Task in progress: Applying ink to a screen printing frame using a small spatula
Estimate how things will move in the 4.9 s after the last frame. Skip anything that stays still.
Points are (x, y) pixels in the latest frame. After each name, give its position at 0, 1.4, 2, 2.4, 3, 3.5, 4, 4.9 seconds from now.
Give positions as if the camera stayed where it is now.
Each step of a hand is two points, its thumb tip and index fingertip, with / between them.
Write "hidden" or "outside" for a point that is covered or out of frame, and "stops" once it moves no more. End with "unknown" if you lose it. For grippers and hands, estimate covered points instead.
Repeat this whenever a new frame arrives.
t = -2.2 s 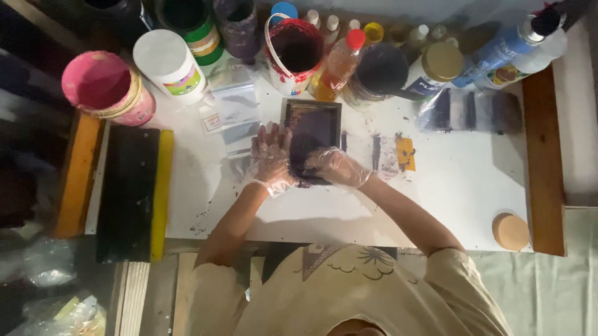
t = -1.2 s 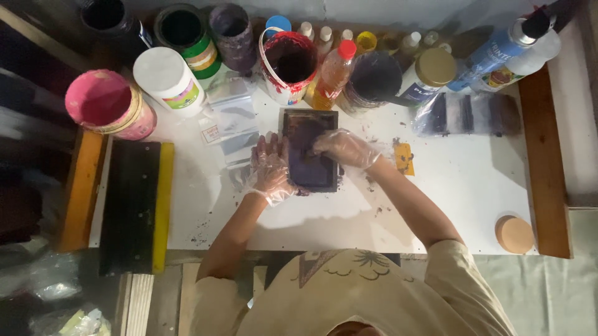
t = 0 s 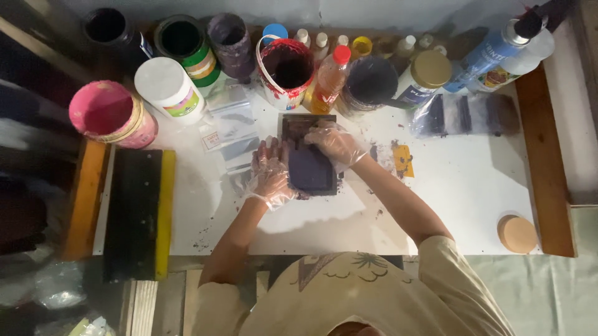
left hand: (281, 170)/(290, 141) (286, 183)/(287, 143) (288, 182)/(286, 143) (294, 199)/(284, 145) (279, 173)/(288, 144) (292, 188)/(286, 151) (287, 179)/(287, 143) (293, 191)/(284, 143)
right hand: (315, 136)/(307, 142) (322, 169)/(318, 163) (319, 149)/(323, 146) (324, 160)/(322, 153) (321, 196)/(328, 191) (314, 169)/(316, 165) (307, 139)/(309, 135) (312, 139)/(311, 133)

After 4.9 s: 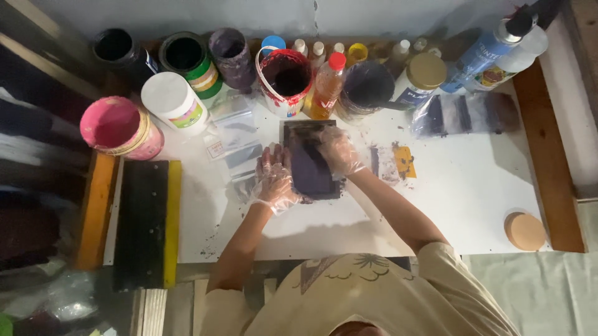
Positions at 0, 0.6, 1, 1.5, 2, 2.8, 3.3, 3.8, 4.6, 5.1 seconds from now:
left hand: (296, 196)/(286, 149) (290, 186)/(289, 150) (281, 183)/(288, 150) (299, 199)/(285, 149) (286, 174)/(289, 148) (299, 197)/(286, 148) (277, 176)/(293, 149) (297, 197)/(285, 149) (301, 201)/(283, 149) (299, 203)/(285, 149)
right hand: (313, 144)/(311, 138) (320, 176)/(315, 172) (318, 137)/(322, 136) (325, 186)/(321, 184) (314, 138)/(318, 139) (313, 137)/(311, 135) (320, 178)/(317, 169) (318, 166)/(317, 156) (329, 189)/(326, 181) (317, 201)/(320, 197)

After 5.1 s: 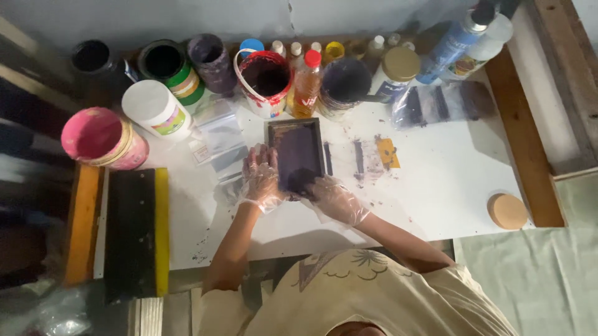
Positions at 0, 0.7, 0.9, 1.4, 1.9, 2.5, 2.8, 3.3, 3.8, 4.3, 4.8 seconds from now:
small wooden screen printing frame: (295, 158) (298, 159) (298, 159) (298, 159) (298, 159) (298, 159) (298, 158) (296, 158) (295, 157) (293, 156) (277, 161)
left hand: (289, 202)/(271, 150) (292, 170)/(275, 146) (288, 159)/(274, 154) (281, 156)/(266, 159) (285, 159)/(265, 159) (284, 158)/(265, 165) (283, 160)/(266, 163) (282, 159)/(266, 162) (277, 159)/(266, 160) (273, 161)/(264, 156) (260, 157)/(247, 154)
right hand: (307, 198)/(309, 194) (322, 194)/(324, 171) (374, 156)/(376, 155) (396, 145)/(396, 133) (397, 142)/(395, 130) (387, 143)/(390, 132) (384, 144)/(387, 129) (391, 141)/(397, 129) (384, 142)/(385, 128) (374, 143)/(377, 131) (403, 143)/(399, 135)

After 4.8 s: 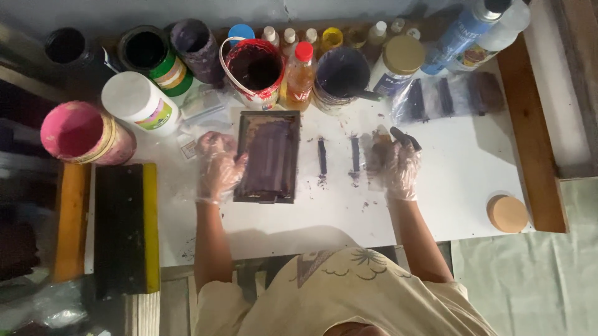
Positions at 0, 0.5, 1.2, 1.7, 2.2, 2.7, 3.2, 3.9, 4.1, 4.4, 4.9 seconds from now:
small wooden screen printing frame: (267, 157) (240, 158) (161, 233) (142, 242) (138, 237) stops
clear plastic strip with ink stripes: (322, 157) (322, 157) (322, 157) (322, 157) (322, 157) (323, 153) (323, 150) (323, 149) (325, 145) (332, 136) (387, 142)
left hand: (248, 154)/(234, 151) (217, 166)/(205, 172) (122, 248)/(106, 256) (95, 246)/(89, 275) (122, 231)/(101, 229) (267, 152)/(262, 144) (272, 147)/(264, 143) (269, 139)/(266, 139) (271, 136)/(267, 136) (273, 135)/(271, 134) (325, 136)/(322, 134)
right hand: (399, 144)/(396, 133) (401, 146)/(396, 151) (194, 267)/(189, 259) (167, 268)/(167, 267) (303, 190)/(295, 186) (382, 135)/(386, 131) (374, 134)/(395, 120) (380, 129)/(390, 126) (382, 131)/(390, 132) (395, 133)/(401, 133) (474, 136)/(473, 144)

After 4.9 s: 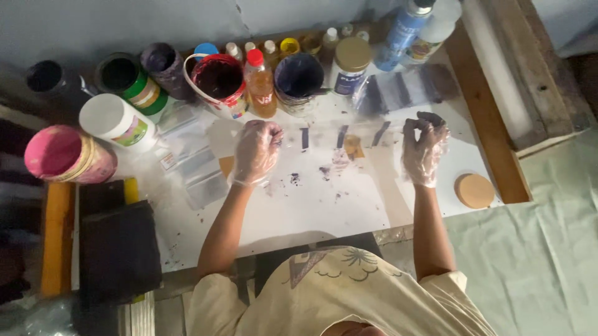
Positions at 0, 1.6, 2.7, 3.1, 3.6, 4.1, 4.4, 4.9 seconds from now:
clear plastic strip with ink stripes: (342, 135) (402, 81) stops
left hand: (281, 135)/(277, 134) (359, 77)/(358, 70) (342, 137)/(342, 133) (278, 147)/(276, 144) (266, 144)/(266, 139) (237, 138)/(232, 122) (237, 129)/(239, 127) (250, 134)/(244, 119)
right hand: (411, 119)/(412, 127) (460, 49)/(463, 45) (424, 96)/(427, 90) (310, 138)/(305, 140) stops

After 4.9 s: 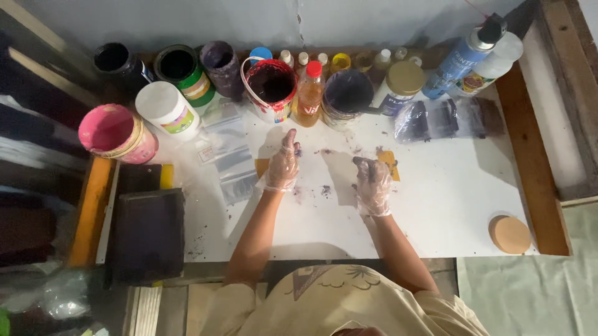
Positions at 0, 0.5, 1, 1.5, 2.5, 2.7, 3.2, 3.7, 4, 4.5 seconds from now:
left hand: (296, 146)/(294, 131) (296, 144)/(284, 127) (296, 151)/(291, 125) (281, 138)/(285, 124) (314, 170)/(316, 166) (319, 171)/(314, 172) (323, 179)/(315, 179) (322, 177)/(317, 181) (323, 172)/(317, 173) (319, 169)/(314, 166)
right hand: (362, 162)/(356, 158) (364, 161)/(357, 159) (364, 161)/(359, 159) (365, 161)/(359, 158) (378, 157)/(370, 155) (382, 154)/(375, 156) (383, 149)/(379, 156) (390, 151)/(381, 160) (391, 151)/(389, 155) (386, 152)/(385, 163)

